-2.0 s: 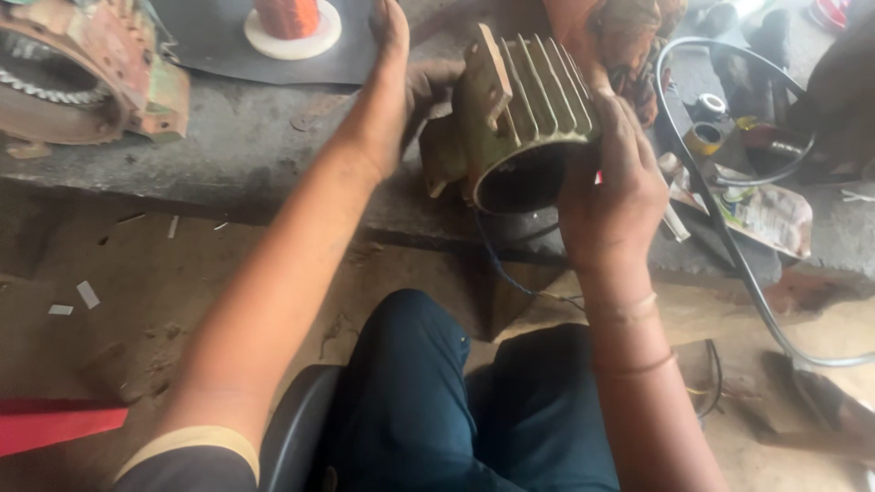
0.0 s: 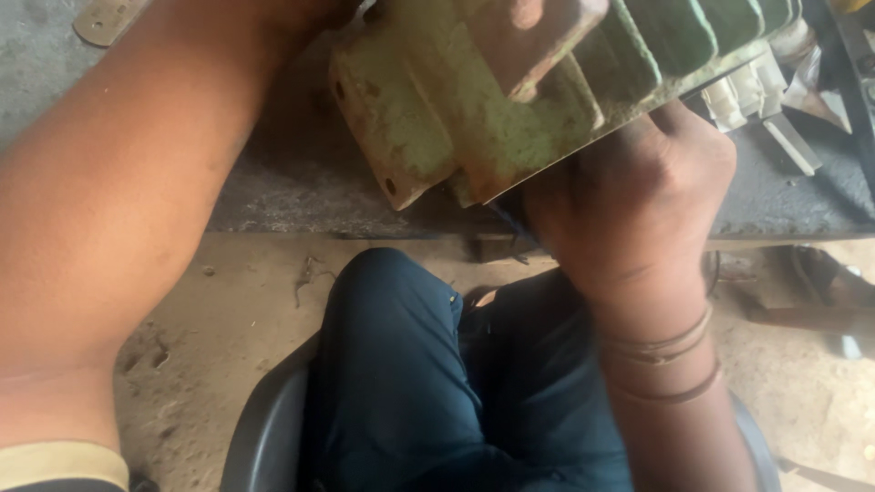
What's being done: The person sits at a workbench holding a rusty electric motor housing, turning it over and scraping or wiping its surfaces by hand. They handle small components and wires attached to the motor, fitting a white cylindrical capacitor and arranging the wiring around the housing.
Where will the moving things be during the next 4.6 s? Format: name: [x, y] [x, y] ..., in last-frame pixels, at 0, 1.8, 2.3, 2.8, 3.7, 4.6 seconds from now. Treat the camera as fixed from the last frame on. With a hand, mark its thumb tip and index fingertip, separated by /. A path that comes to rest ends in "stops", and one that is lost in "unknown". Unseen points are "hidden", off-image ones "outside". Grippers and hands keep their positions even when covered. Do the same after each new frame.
right hand: [559, 123]/[564, 99] [679, 116]/[658, 127] [596, 165]/[600, 159] [751, 260]/[750, 257] outside outside

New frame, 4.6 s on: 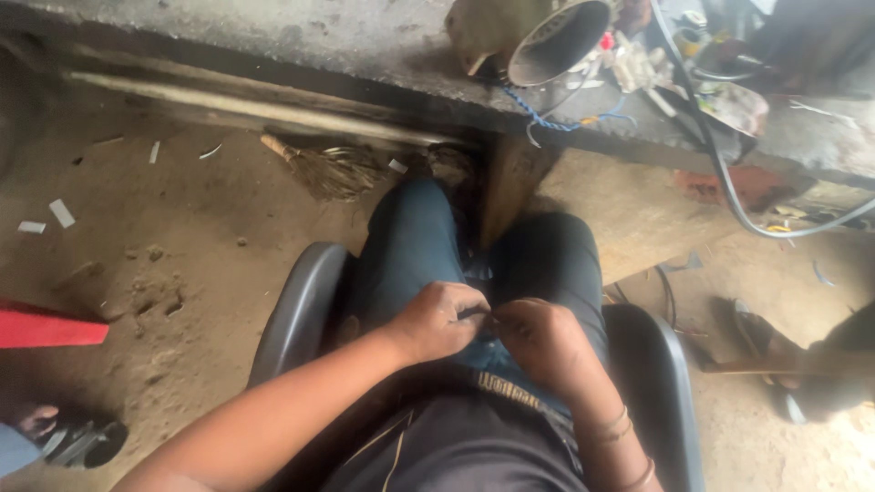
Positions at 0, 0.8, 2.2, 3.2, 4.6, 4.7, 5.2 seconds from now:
green finned motor housing: [526, 30] [526, 30] [526, 30] [526, 30] [557, 64] [562, 60] [566, 62]
left hand: [488, 321]/[488, 316] [475, 334]/[483, 326] [451, 341]/[451, 336] [510, 92]/[490, 13] [538, 69]/outside [537, 71]/outside [521, 84]/outside
right hand: [497, 327]/[497, 315] [489, 348]/[482, 338] [469, 360]/[469, 352] [627, 110]/[630, 104] [546, 53]/[557, 33] [547, 54]/[556, 38] [543, 50]/[565, 17]

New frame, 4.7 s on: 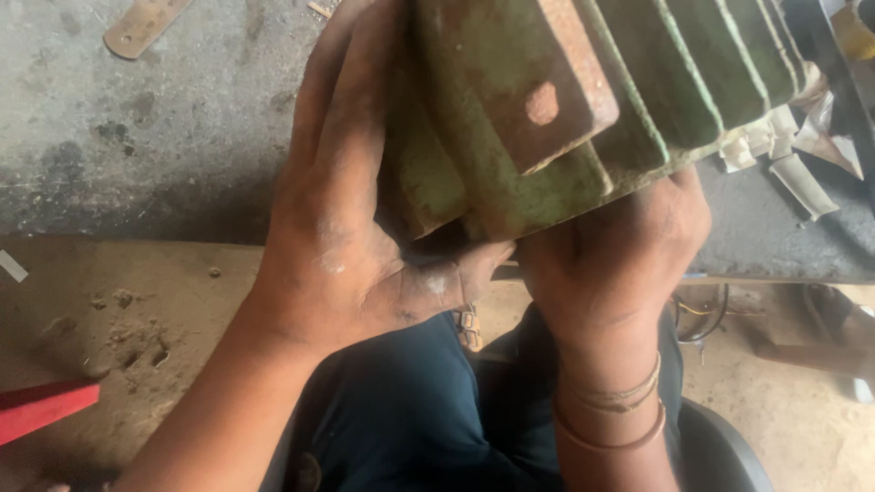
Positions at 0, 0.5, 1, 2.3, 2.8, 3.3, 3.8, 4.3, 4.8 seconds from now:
green finned motor housing: [574, 89] [571, 103] [573, 104] [556, 105] [566, 102] [551, 100] [537, 104] stops
white insulation paper strip: hidden hidden hidden hidden hidden hidden [680, 168] [643, 339] [630, 396]
left hand: [518, 253]/[389, 19] [490, 250]/[374, 58] [474, 255]/[386, 63] [467, 252]/[380, 84] [488, 238]/[391, 54] [484, 246]/[367, 49] [489, 242]/[369, 38] [542, 371]/[555, 347] [606, 409]/[619, 376]
right hand: [540, 159]/[558, 127] [533, 157]/[576, 94] [529, 162]/[576, 101] [608, 181]/[607, 201] [568, 142]/[608, 112] [754, 222]/[798, 217] [674, 189]/[680, 159] [676, 370]/[711, 371] [632, 387]/[671, 393]

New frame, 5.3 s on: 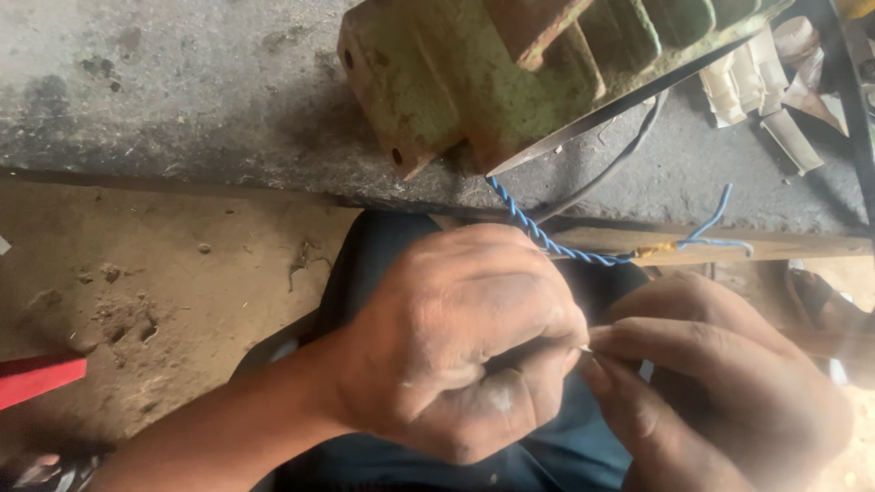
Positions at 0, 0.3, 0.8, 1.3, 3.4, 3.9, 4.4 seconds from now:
green finned motor housing: [533, 48] [533, 48] [548, 26] [547, 47] [525, 58] [536, 46] [517, 66]
white insulation paper strip: [587, 347] [587, 260] [588, 136] [563, 145] hidden hidden hidden
left hand: [556, 350]/[565, 353] [426, 237]/[449, 249] [478, 194]/outside [457, 202]/[359, 4] [448, 199]/[359, 11] [442, 203]/[343, 21] [475, 191]/[359, 14]
right hand: [567, 372]/[598, 334] [618, 187]/[628, 178] [571, 105]/[564, 79] [535, 98]/[562, 46] [871, 98]/[856, 90] [683, 96]/[705, 120] [626, 95]/[665, 77]

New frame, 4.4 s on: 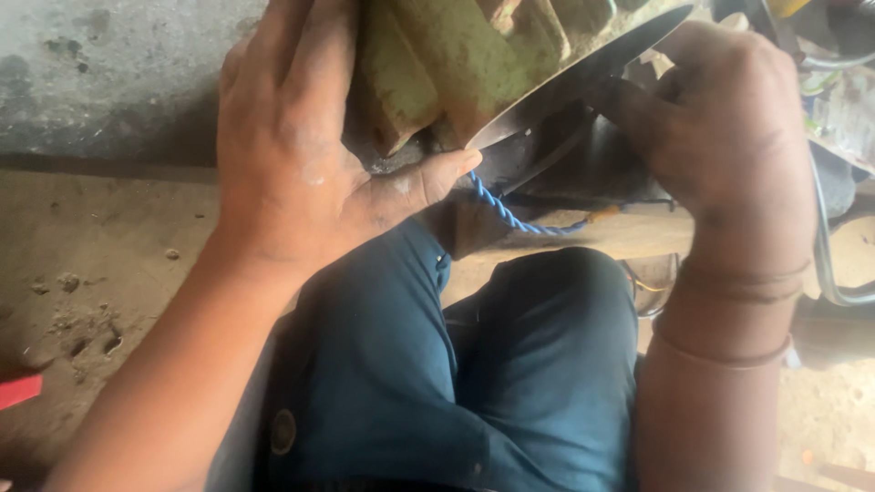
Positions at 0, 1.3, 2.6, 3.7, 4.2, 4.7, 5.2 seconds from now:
green finned motor housing: [499, 48] [492, 48] [512, 14] [491, 33] [497, 46] [495, 48] [501, 33]
white insulation paper strip: [654, 60] [603, 327] hidden hidden hidden hidden hidden
left hand: [460, 172]/outside [570, 338]/[574, 311] [439, 161]/outside [421, 172]/[347, 6] [417, 174]/[346, 22] [420, 169]/[344, 23] [430, 155]/outside
right hand: [599, 83]/[634, 67] [612, 347]/[654, 310] [525, 72]/[551, 13] [625, 124]/[610, 103] [606, 100]/[610, 63] [586, 98]/[615, 90] [667, 94]/[696, 100]

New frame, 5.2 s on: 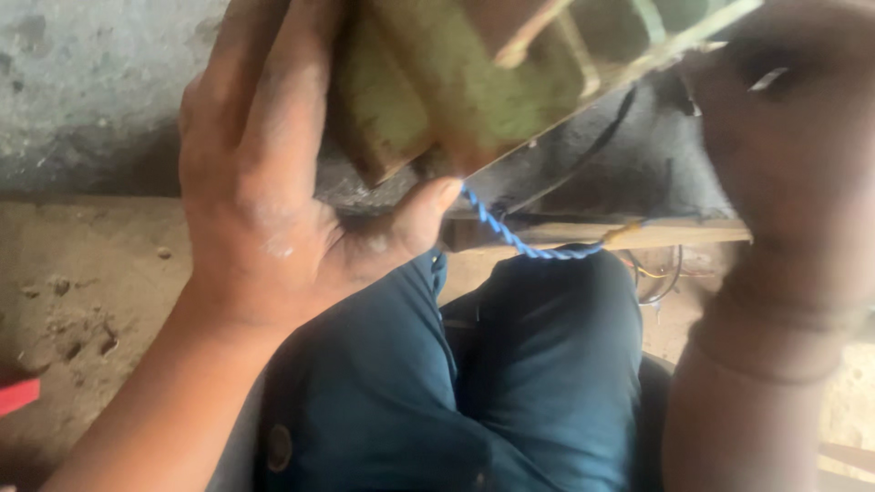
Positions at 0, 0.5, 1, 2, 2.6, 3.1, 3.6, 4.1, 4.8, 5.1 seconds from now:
green finned motor housing: [506, 55] [515, 16] [487, 44] [487, 44] [491, 63] [460, 98] [461, 97] [466, 90] [465, 94] [479, 78]
white insulation paper strip: hidden hidden [626, 332] hidden [578, 120] [572, 115] hidden hidden hidden hidden
left hand: [424, 192]/[323, 14] [445, 171]/outside [584, 379]/[563, 320] [526, 354]/[499, 332] [420, 215]/[309, 35] [417, 221]/[338, 65] [417, 219]/[343, 63] [419, 217]/[346, 71] [417, 208]/[331, 54] [427, 207]/[331, 29]
right hand: [689, 103]/[722, 109] [739, 149]/[758, 156] [656, 338]/[682, 353] [619, 267]/[643, 234] [593, 92]/[572, 32] [581, 95]/[572, 59] [612, 127]/[615, 122] [652, 148]/[648, 137] [662, 127]/[651, 119] [719, 132]/[700, 136]

